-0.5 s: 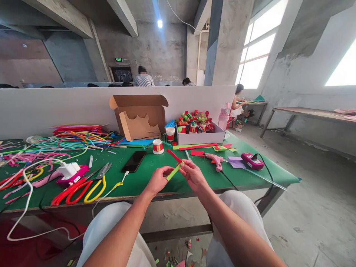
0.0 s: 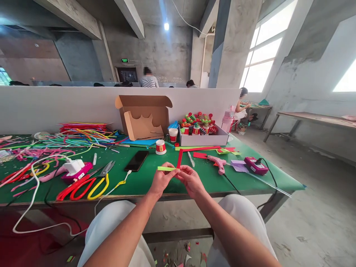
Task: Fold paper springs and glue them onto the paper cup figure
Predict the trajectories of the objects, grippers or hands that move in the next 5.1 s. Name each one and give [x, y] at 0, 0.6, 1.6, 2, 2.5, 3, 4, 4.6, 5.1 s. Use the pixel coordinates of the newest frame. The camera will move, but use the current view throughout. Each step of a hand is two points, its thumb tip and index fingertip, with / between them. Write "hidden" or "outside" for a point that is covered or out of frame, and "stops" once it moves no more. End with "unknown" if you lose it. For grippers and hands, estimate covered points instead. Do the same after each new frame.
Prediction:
red and green folded paper spring: [177, 168] [176, 170] [176, 168] [178, 168] [173, 168] [170, 169] [171, 170] [170, 167] [156, 137]
left hand: [180, 169]/[175, 172] [178, 169]/[174, 173] [179, 170]/[178, 170] [181, 169]/[179, 170] [172, 165]/[170, 168] [165, 166]/[165, 166] [169, 166]/[165, 168] [167, 163]/[164, 165] [155, 134]/[153, 134]
right hand: [178, 170]/[180, 168] [178, 169]/[179, 169] [177, 170]/[178, 170] [178, 170]/[180, 170] [182, 162]/[178, 167] [174, 175]/[173, 168] [175, 173]/[173, 170] [176, 171]/[174, 169] [181, 167]/[179, 169]

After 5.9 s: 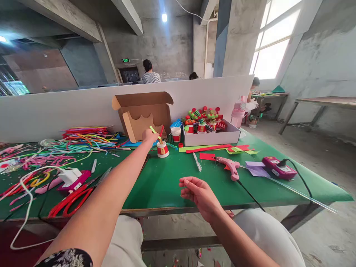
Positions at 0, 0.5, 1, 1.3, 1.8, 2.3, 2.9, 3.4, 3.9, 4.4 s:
red and green folded paper spring: [159, 137] [161, 139] [161, 138] [161, 140] [161, 145] [162, 151] [175, 174] [179, 176] [173, 178] [175, 179]
left hand: [158, 135]/[157, 134] [161, 138]/[160, 137] [162, 135]/[159, 138] [159, 136]/[159, 138] [161, 142]/[160, 141] [158, 154]/[155, 154] [175, 182]/[172, 182] [172, 177]/[171, 178] [173, 185]/[173, 177] [171, 179]/[170, 176]
right hand: [184, 179]/[181, 181] [185, 179]/[182, 181] [185, 179]/[182, 181] [185, 179]/[182, 182] [185, 180]/[182, 184] [178, 179]/[175, 177] [175, 181]/[174, 176] [181, 176]/[177, 176] [180, 178]/[177, 174] [182, 174]/[176, 177]

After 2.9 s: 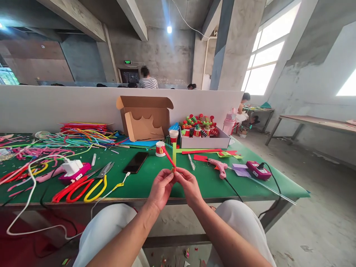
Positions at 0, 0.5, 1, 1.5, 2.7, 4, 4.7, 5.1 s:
red and green folded paper spring: [174, 168] [177, 169] [173, 170] [174, 172] [180, 179] [174, 175] [175, 178] [181, 170]
left hand: [174, 173]/[171, 174] [172, 170]/[170, 171] [173, 175]/[172, 170] [171, 170]/[169, 169] [178, 179]/[180, 174] [175, 173]/[175, 174] [176, 176]/[176, 176] [167, 167]/[165, 169]
right hand: [174, 172]/[173, 169] [180, 169]/[176, 169] [179, 169]/[175, 167] [180, 167]/[174, 170] [180, 169]/[179, 174] [175, 172]/[174, 167] [172, 179]/[175, 176] [180, 171]/[180, 168]

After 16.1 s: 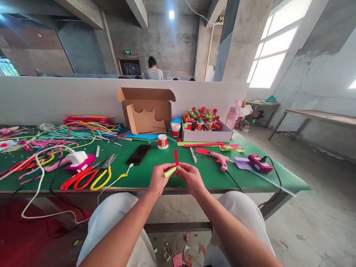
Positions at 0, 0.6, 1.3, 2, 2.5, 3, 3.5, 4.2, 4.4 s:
left hand: [180, 168]/[178, 165] [178, 165]/[177, 164] [177, 163]/[173, 169] [177, 163]/[177, 165] [173, 162]/[171, 166] [169, 158]/[169, 160] [177, 164]/[176, 164] stops

